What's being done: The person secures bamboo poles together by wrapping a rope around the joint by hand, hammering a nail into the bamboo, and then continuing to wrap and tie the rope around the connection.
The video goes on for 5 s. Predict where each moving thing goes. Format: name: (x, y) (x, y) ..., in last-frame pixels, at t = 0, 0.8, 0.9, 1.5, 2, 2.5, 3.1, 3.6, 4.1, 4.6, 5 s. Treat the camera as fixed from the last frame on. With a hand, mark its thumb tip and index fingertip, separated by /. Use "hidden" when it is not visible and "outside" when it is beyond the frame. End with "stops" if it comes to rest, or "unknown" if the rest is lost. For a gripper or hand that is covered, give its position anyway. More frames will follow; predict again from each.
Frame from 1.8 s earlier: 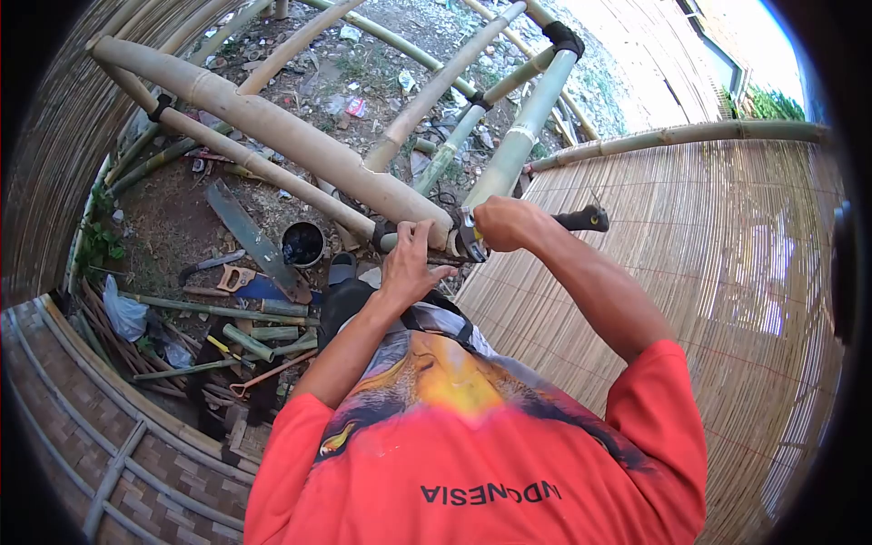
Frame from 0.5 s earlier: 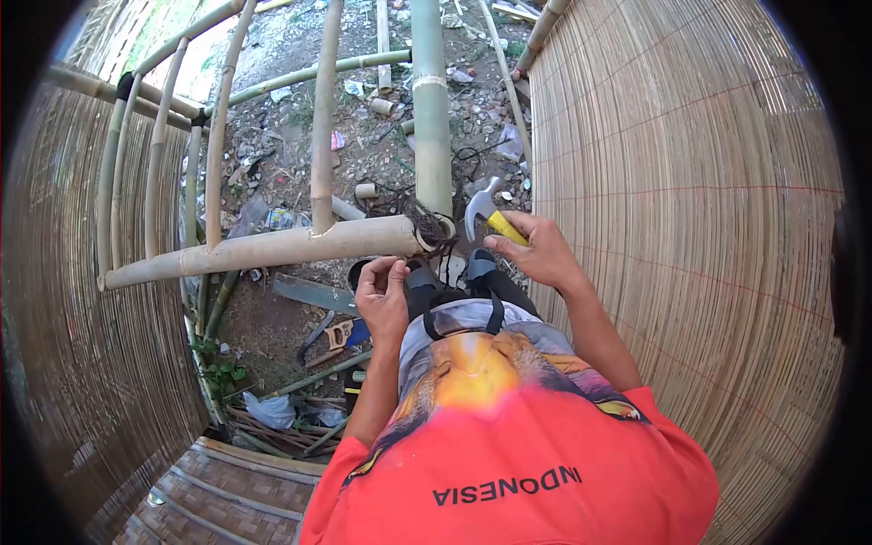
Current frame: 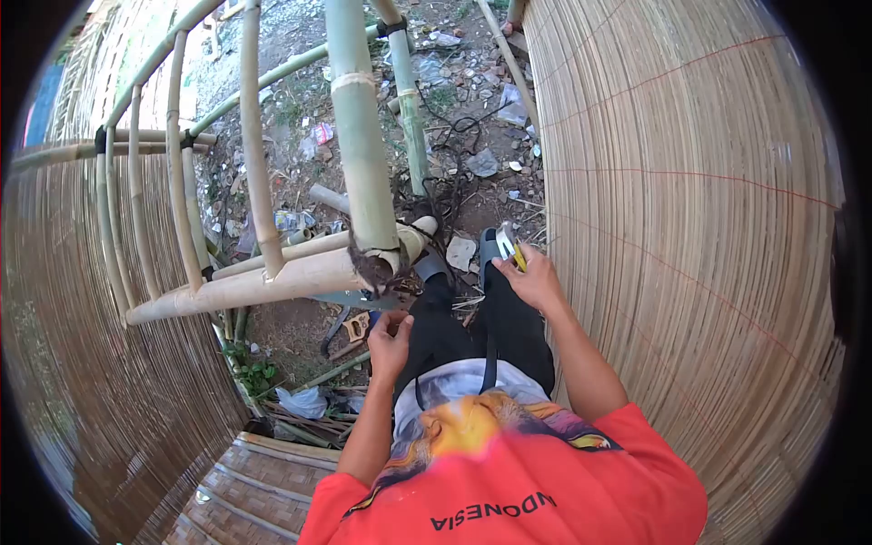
claw hammer with yellow and black handle: (518, 256) (499, 239) (500, 238) (497, 235) (499, 234) (508, 259) (431, 258) (431, 247) (429, 240) (489, 323) (472, 369)
small metal nail: hidden hidden hidden hidden hidden hidden hidden (378, 323) (353, 296) (372, 291) (386, 287)
left hand: (409, 319)/(405, 318) (434, 239)/(430, 240) (435, 234)/(432, 237) (431, 235)/(424, 238) (435, 239)/(427, 240) (448, 294)/(448, 295) (386, 309)/(390, 302) (388, 316)/(389, 309) (360, 300)/(365, 295) (404, 287)/(417, 284) (409, 294)/(414, 288)
right hand: (496, 260)/(515, 262) (491, 232)/(495, 226) (492, 232)/(497, 226) (489, 231)/(494, 224) (491, 230)/(495, 225) (494, 260)/(505, 260) (419, 263)/(421, 253) (412, 248)/(420, 248) (395, 258)/(403, 233) (499, 290)/(481, 273) (484, 361)/(480, 343)

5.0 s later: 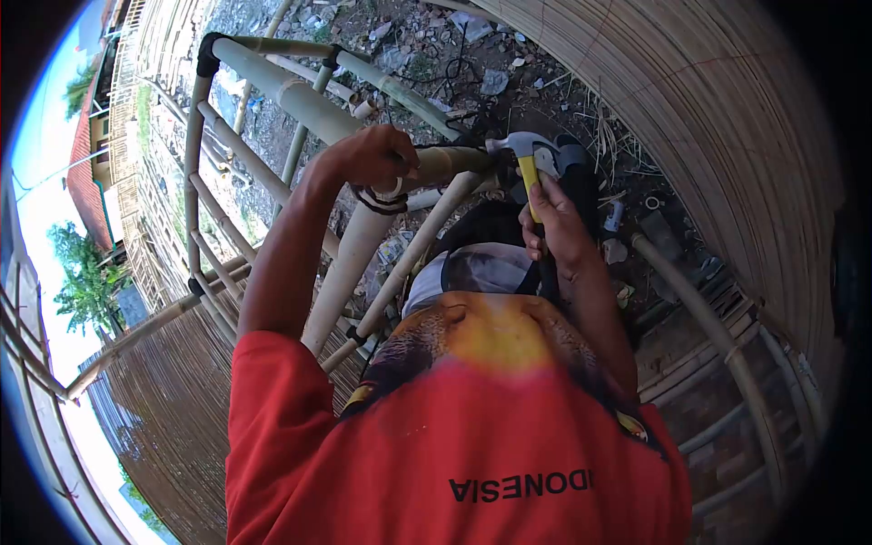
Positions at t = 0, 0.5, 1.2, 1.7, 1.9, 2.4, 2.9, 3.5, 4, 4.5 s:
claw hammer with yellow and black handle: (535, 204) (479, 210) (467, 208) (470, 206) (473, 203) (463, 210) (455, 214) (471, 210) stops
small metal nail: (398, 187) (413, 175) stops
right hand: (535, 183)/(524, 172) (499, 221)/(487, 200) (466, 236)/(470, 204) (466, 230)/(473, 200) (465, 231)/(471, 199) (455, 230)/(464, 199) (458, 225)/(471, 202) (447, 232)/(458, 206) (444, 230)/(459, 202) (453, 223)/(469, 195)

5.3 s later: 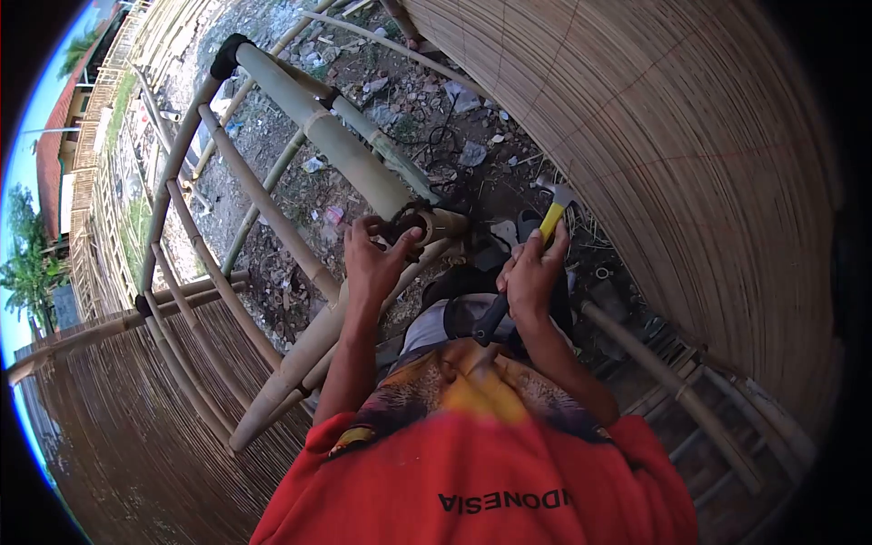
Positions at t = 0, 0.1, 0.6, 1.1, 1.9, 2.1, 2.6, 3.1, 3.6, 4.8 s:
claw hammer with yellow and black handle: (537, 243) (572, 213) (543, 131) (474, 132) stops
long dark fibre rope: (401, 226) (401, 228) (331, 248) (390, 251) (347, 211) (377, 222) (377, 233) (395, 227) (392, 229) (381, 231)
left hand: (410, 233)/(374, 217) (404, 238)/(371, 227) (292, 302)/(301, 294) (395, 304)/(409, 300) (371, 237)/(374, 249) (381, 246)/(389, 249) (387, 295)/(393, 289) (421, 269)/(424, 268) (397, 298)/(402, 292) (393, 309)/(401, 305)
right hand: (535, 231)/(547, 219) (550, 195)/(564, 184) (485, 140)/(482, 130) (392, 186)/(400, 198) (362, 128)/(379, 132) (406, 150)/(413, 128) (405, 203)/(413, 206) (422, 199)/(412, 193) (435, 161)/(423, 149) (409, 204)/(404, 202)

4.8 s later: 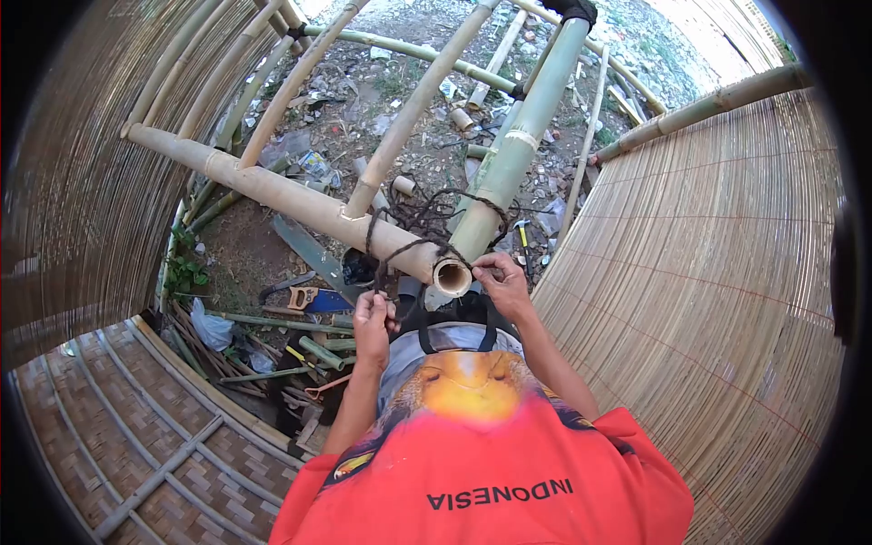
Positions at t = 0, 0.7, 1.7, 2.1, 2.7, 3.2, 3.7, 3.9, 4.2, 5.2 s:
long dark fibre rope: (436, 238) (426, 240) (442, 255) (448, 247) (434, 243) (444, 250) (451, 246) (451, 245) (452, 243) (452, 228)
left hand: (379, 293)/(384, 296) (420, 260)/(419, 257) (425, 350)/(424, 346) (396, 350)/(399, 348) (386, 291)/(384, 287) (405, 299)/(375, 295) (453, 296)/(439, 299) (453, 282)/(442, 281) (458, 272)/(447, 271) (444, 242)/(434, 239)
right hand: (475, 270)/(475, 264) (465, 265)/(465, 258) (486, 274)/(484, 263) (486, 277)/(488, 269) (477, 277)/(479, 268) (474, 310)/(472, 303) (463, 317)/(460, 310) (466, 309)/(469, 299) (471, 303)/(474, 289) (494, 266)/(497, 260)

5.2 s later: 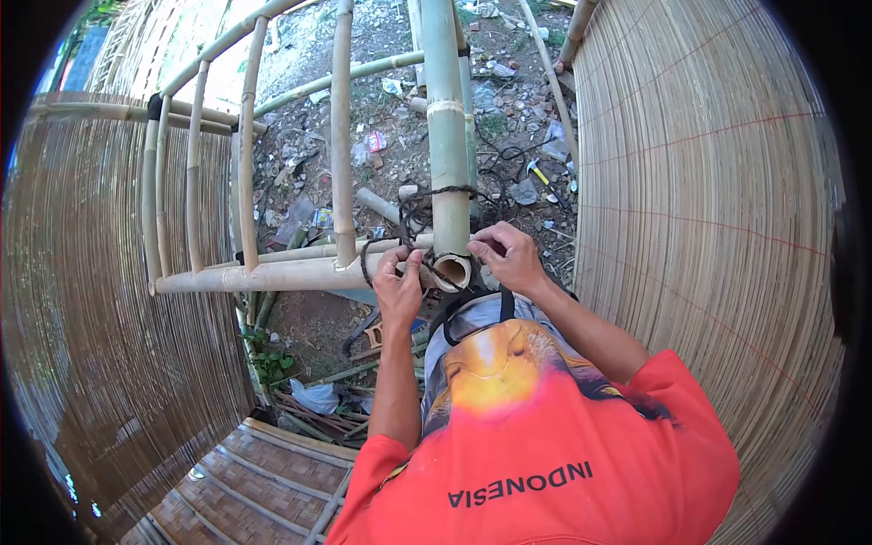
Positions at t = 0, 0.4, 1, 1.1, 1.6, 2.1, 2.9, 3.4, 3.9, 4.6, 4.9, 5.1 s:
long dark fibre rope: (416, 234) (409, 227) (407, 234) (403, 236) (394, 239) (384, 264) (399, 255) (401, 240) (412, 221) (293, 439) (309, 420) (344, 304)
left hand: (416, 251)/(409, 251) (421, 247)/(413, 243) (419, 254)/(408, 237) (419, 264)/(397, 235) (414, 265)/(404, 260) (366, 296)/(343, 286) (400, 309)/(398, 307) (413, 240)/(412, 239) (462, 200)/(450, 210) (306, 474)/(311, 466) (321, 383)/(326, 378) (361, 267)/(366, 259)
right hand: (473, 247)/(474, 238) (430, 258)/(432, 247) (430, 257)/(435, 248) (429, 256)/(434, 248) (425, 253)/(431, 243) (422, 255)/(424, 242) (421, 251)/(416, 244) (448, 238)/(444, 218) (454, 241)/(451, 222) (420, 254)/(415, 248) stops

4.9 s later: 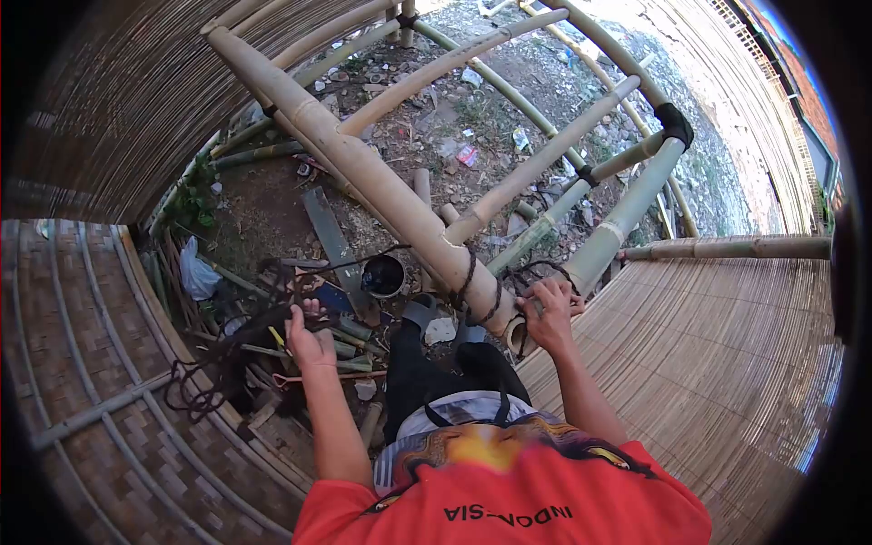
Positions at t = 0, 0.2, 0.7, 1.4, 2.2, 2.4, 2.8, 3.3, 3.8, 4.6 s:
long dark fibre rope: (252, 334) (393, 262) (491, 237) (586, 144) (253, 432) (328, 350) (454, 244) (576, 225) (776, 421) (565, 223)
left hand: (291, 304)/(297, 302) (424, 245)/(430, 243) (482, 235)/(486, 240) (394, 188)/(448, 174) (229, 452)/(231, 445) (326, 326)/(329, 322) (445, 240)/(451, 244) (407, 267)/(413, 275) (429, 267)/(425, 264) (590, 242)/(565, 252)
right hand: (525, 301)/(530, 296) (527, 304)/(531, 297) (503, 245)/(533, 199) (561, 185)/(568, 137) (519, 276)/(520, 254) (496, 253)/(493, 239) (455, 245)/(456, 232) (624, 225)/(629, 212) (771, 471)/(775, 472) (596, 245)/(574, 240)

